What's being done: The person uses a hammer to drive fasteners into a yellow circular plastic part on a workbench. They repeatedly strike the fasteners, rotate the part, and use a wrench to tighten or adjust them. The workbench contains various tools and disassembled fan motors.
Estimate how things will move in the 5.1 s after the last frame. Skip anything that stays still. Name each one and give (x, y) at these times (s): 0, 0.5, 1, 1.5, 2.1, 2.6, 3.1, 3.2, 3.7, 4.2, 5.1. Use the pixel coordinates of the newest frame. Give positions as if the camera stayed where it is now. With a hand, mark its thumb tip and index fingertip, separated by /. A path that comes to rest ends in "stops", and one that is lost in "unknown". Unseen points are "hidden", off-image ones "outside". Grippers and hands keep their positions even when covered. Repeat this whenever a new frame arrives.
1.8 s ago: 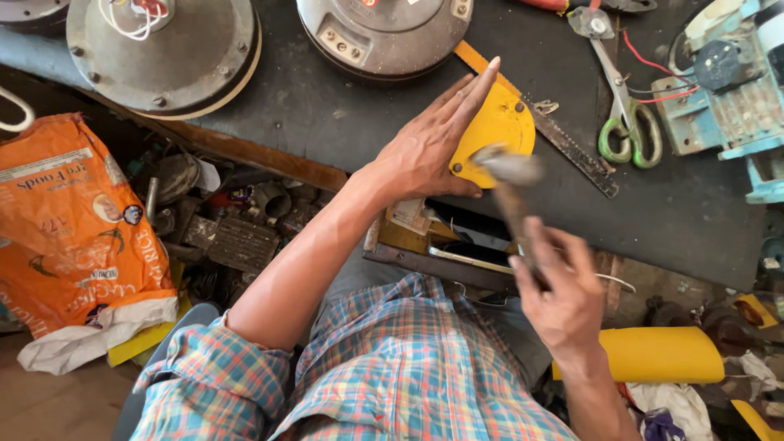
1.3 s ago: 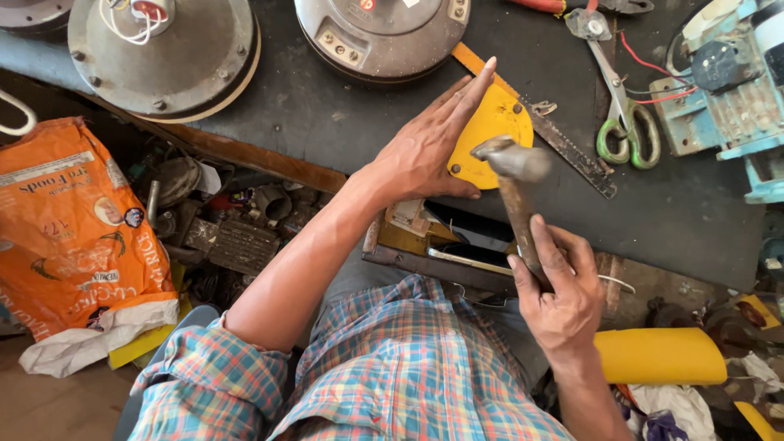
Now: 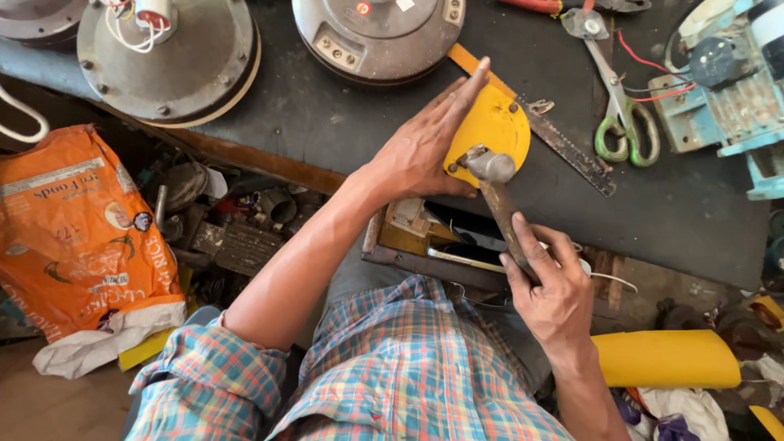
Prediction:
hammer with wooden handle: (499, 205) (506, 198) (501, 191) (496, 193) (493, 186) (515, 179) (502, 180) (513, 177) (500, 181) (493, 179) (504, 177)
left hand: (470, 199)/(479, 66) (470, 199)/(475, 60) (474, 199)/(471, 58) (473, 197)/(471, 58) (474, 196)/(470, 54) (475, 195)/(470, 53) stops
right hand: (510, 258)/(524, 218) (504, 251)/(521, 209) (503, 251)/(519, 207) (508, 251)/(525, 207) (506, 246)/(523, 200) (507, 241)/(528, 195) stops

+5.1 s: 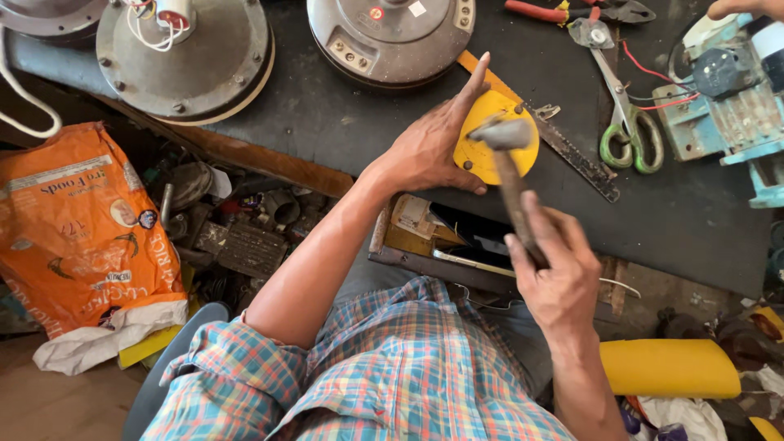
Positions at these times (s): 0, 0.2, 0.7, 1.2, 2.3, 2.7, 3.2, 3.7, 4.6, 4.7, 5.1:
hammer with wooden handle: (510, 179) (526, 171) (506, 181) (498, 178) (520, 167) (510, 171) (521, 162) (526, 168) (539, 151) (546, 153) (531, 159)
left hand: (480, 196)/(478, 56) (478, 197)/(476, 57) (475, 199)/(474, 60) (476, 200)/(476, 60) (473, 198)/(474, 58) (474, 199)/(474, 60) (473, 197)/(472, 60) (476, 190)/(487, 55) (464, 189)/(495, 56) (464, 190)/(496, 57) (464, 192)/(500, 60)
right hand: (511, 238)/(529, 193) (515, 238)/(536, 191) (510, 246)/(528, 199) (511, 239)/(531, 194) (513, 234)/(533, 188) (515, 231)/(534, 186) (517, 233)/(537, 186) (537, 230)/(552, 180) (557, 204)/(562, 158) stops

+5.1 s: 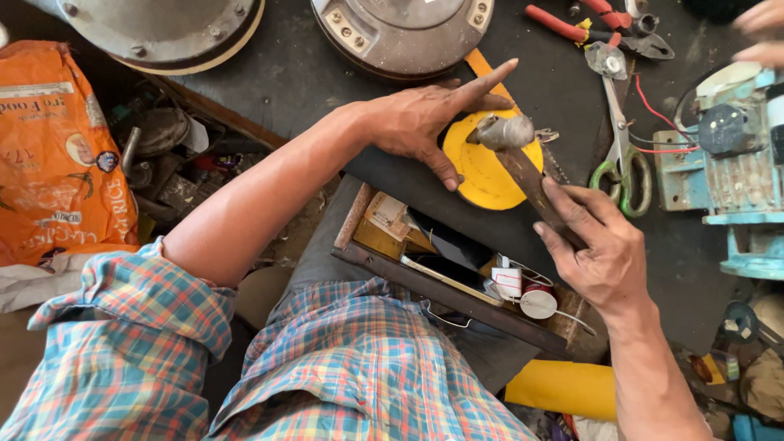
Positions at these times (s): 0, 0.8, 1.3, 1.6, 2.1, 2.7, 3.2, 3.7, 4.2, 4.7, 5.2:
hammer with wooden handle: (524, 174) (558, 170) (524, 167) (523, 167) (540, 178) (542, 183) (524, 177) (518, 178) (544, 174) (521, 176) (523, 180)
right hand: (544, 226)/(557, 181) (550, 221)/(570, 178) (540, 227)/(556, 183) (538, 225)/(554, 182) (535, 226)/(554, 183) (537, 227)/(555, 185) (537, 233)/(550, 191) (537, 232)/(555, 188) (534, 230)/(557, 187) (529, 236)/(548, 193) (531, 237)/(551, 195)

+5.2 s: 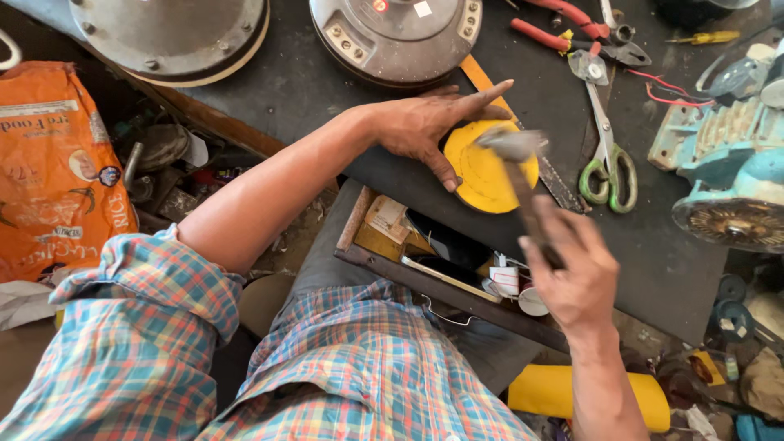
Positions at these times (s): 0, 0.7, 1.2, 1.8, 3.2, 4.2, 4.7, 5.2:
hammer with wooden handle: (521, 186) (509, 191) (534, 193) (628, 201) (667, 123) stops
yellow plastic disc: (490, 165) (491, 167) (492, 166) (484, 173) (515, 165) (521, 151) (509, 138) (511, 144)
left hand: (448, 195)/(508, 77) (448, 196)/(509, 77) (449, 196)/(509, 77) (445, 204)/(500, 87) (473, 201)/(533, 78) (476, 199)/(506, 152) (463, 187)/(492, 156) (466, 192)/(493, 162)
right hand: (529, 241)/(547, 199) (523, 244)/(536, 203) (528, 239)/(548, 197) (595, 253)/(627, 213) (562, 258)/(572, 243) outside outside outside

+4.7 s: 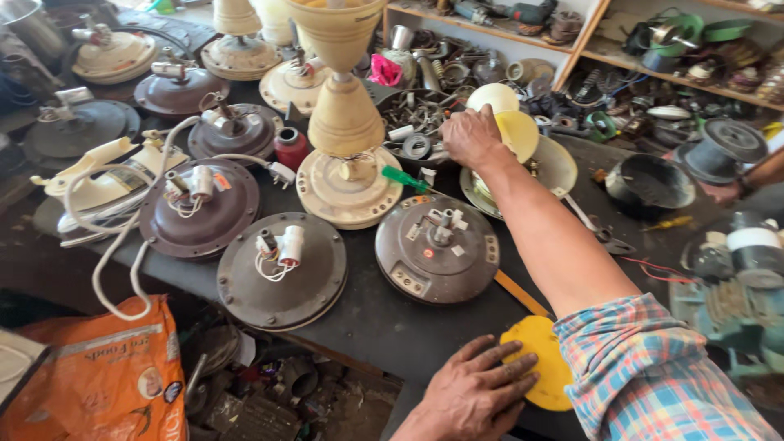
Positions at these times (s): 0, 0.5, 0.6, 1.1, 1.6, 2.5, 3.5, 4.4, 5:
yellow plastic disc: (543, 361) (546, 365) (546, 372) (549, 380) (544, 374) (543, 376) (531, 373) (520, 367) (519, 361)
smaller steel wrench: (439, 152) (459, 132) (492, 139) (649, 413) (608, 392) (619, 379) (596, 382) (587, 386) (613, 383)
left hand: (516, 407)/(533, 378) (519, 411)/(535, 382) (521, 416)/(536, 387) outside/(555, 410) outside/(562, 408) (530, 429)/(560, 402) (550, 433)/(561, 382) (512, 415)/(551, 385) (536, 417)/(557, 382)
right hand: (453, 136)/(453, 138) (472, 126)/(476, 122) (503, 137)/(507, 129) outside/(647, 437) (625, 426)/(623, 397) (626, 417)/(617, 382) (625, 415)/(621, 383) (616, 426)/(607, 389) (621, 411)/(616, 392)

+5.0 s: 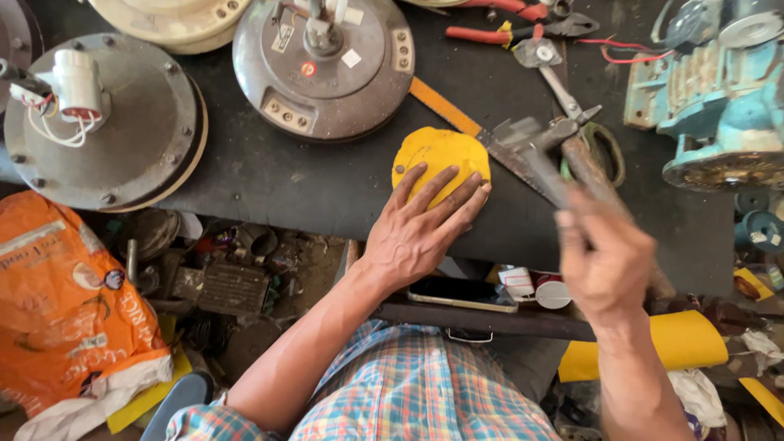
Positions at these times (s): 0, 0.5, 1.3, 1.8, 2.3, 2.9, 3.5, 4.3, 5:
smaller steel wrench: (548, 176) (526, 176) (520, 175) (517, 173) (514, 176) (530, 172) (553, 168) (559, 111) (531, 89)
large double open-ended wrench: hidden hidden hidden hidden hidden hidden (520, 24) (520, 24) (491, 12)
left hand: (462, 229)/(484, 188) (462, 225)/(473, 195) stops
right hand: (553, 206)/(549, 186) (548, 205)/(548, 178) (544, 204)/(542, 178) (548, 208)/(542, 182) (554, 203)/(548, 176) (554, 198)/(549, 170) (552, 198)/(545, 169) (573, 158)/(581, 116) outside

